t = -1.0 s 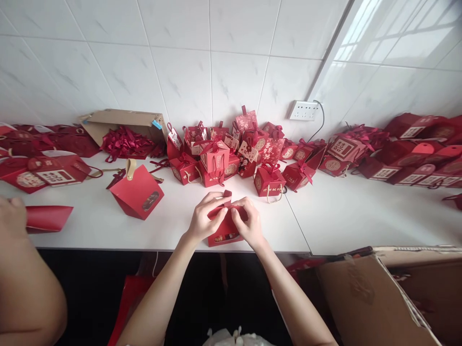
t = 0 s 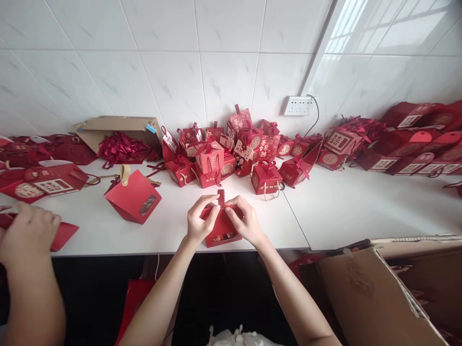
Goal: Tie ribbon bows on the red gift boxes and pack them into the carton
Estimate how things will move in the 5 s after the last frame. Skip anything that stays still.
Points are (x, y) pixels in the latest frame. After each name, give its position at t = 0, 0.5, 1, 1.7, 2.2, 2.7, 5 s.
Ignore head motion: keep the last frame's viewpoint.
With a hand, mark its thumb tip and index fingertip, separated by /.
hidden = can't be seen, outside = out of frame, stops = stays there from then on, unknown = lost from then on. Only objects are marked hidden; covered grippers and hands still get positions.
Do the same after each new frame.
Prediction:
red window gift box with dark red strap: (222, 227) (227, 226) (227, 226) (260, 215) (238, 229) (200, 245) hidden
red window gift box with dark red strap: (61, 234) (61, 234) (61, 234) (61, 234) (61, 234) hidden (204, 186)
left hand: (217, 203)/(220, 196) (223, 210)/(222, 203) (188, 197)/(187, 192) (235, 225)/(224, 189) (200, 222)/(211, 201) unknown
right hand: (228, 206)/(225, 208) (232, 206)/(231, 209) (232, 209)/(230, 210) (287, 208)/(284, 204) (272, 211)/(265, 206) (225, 201)/(220, 201) unknown

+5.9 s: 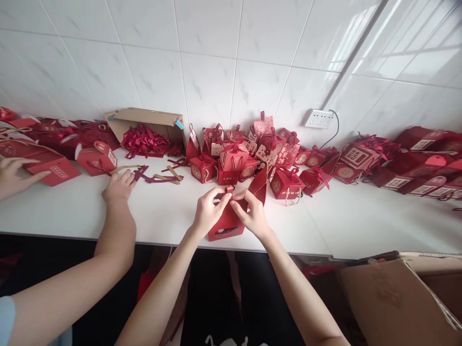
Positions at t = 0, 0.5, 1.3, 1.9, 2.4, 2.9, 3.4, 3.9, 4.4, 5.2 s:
red window gift box with dark red strap: (226, 221) (228, 220) (229, 221) (228, 222) (230, 221) (273, 223) outside outside outside (439, 307)
left hand: (229, 194)/(228, 194) (226, 197)/(230, 194) (226, 201)/(220, 194) (225, 207)/(221, 207) (223, 212)/(220, 203) (202, 187)/(201, 192) outside (449, 332)/outside (457, 330)/outside (460, 337)/outside
right hand: (234, 200)/(234, 202) (235, 202)/(234, 202) (236, 201)/(233, 202) (234, 202)/(235, 204) (239, 213)/(245, 194) (294, 256)/(286, 234) outside outside unknown

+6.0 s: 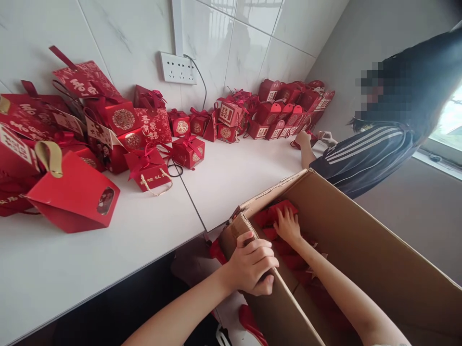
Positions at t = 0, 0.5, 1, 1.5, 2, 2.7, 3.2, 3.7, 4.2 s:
red window gift box with dark red strap: (282, 213) (274, 218) hidden hidden hidden hidden hidden hidden hidden
red window gift box with gold strap: (74, 195) (74, 195) (86, 199) (31, 275) (20, 283) (25, 284) (25, 284) (39, 273) (139, 223)
left hand: (269, 274)/(277, 266) (272, 278)/(280, 262) (51, 194)/(36, 187) outside outside outside outside outside outside
right hand: (276, 221)/(277, 208) (275, 221)/(278, 212) (237, 215)/(235, 205) outside outside outside outside (32, 270)/(54, 233) (136, 236)/(133, 222)

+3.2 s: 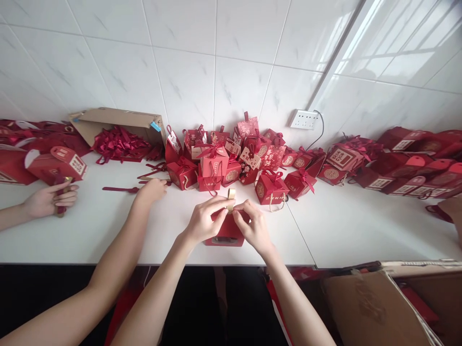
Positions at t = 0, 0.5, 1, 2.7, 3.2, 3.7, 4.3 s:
red window gift box with gold strap: (225, 229) (226, 227) (296, 227) (405, 300) hidden hidden hidden
red gift box with ribbon bow and gold lettering: (214, 163) (214, 163) (214, 163) (214, 163) (214, 163) (214, 163) (217, 173)
left hand: (226, 208)/(236, 203) (216, 213)/(204, 180) (285, 272)/(265, 225) outside unknown
right hand: (235, 210)/(232, 214) (240, 224)/(244, 208) (310, 234)/(296, 223) (413, 327)/(442, 319) unknown

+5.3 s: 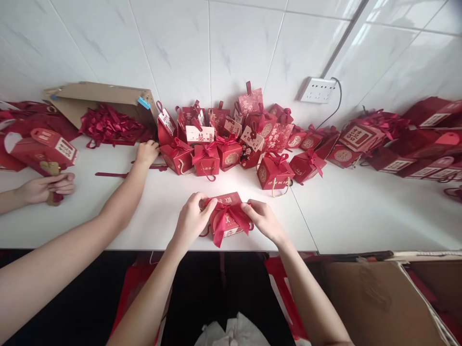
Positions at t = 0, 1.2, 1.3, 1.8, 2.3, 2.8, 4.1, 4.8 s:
red gift box with ribbon bow and gold lettering: (227, 216) (229, 215) (229, 215) (233, 215) (234, 216) (234, 216) (234, 217) (243, 224)
left hand: (216, 198)/(208, 206) (212, 214)/(208, 207) (218, 211)/(220, 201) (231, 213)/(232, 214) (230, 212)/(231, 215) (231, 212)/(232, 214) (218, 207)/(213, 219) (230, 209)/(225, 223)
right hand: (242, 202)/(252, 216) (260, 218)/(265, 216) (242, 245)/(251, 233) (225, 243)/(218, 243) (231, 253)/(227, 254) (250, 232)/(259, 251) (256, 204)/(259, 220) (261, 211)/(269, 228)

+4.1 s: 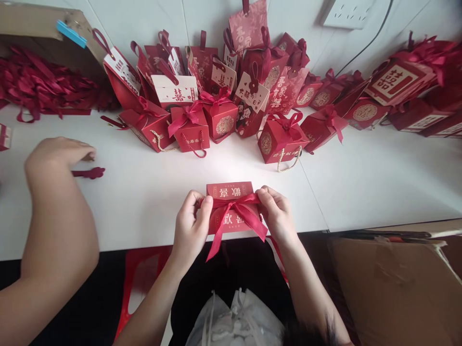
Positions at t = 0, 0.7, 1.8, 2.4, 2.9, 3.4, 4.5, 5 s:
red gift box with ribbon bow and gold lettering: (232, 208) (244, 215) (254, 215) (372, 289) hidden outside hidden hidden
left hand: (209, 197)/(204, 213) (226, 199)/(220, 215) (239, 209)/(227, 208) outside outside outside (444, 345)/(434, 337) (283, 190)/(290, 192)
right hand: (259, 188)/(263, 208) (268, 198)/(276, 216) (255, 240)/(276, 183) (328, 296)/outside unknown

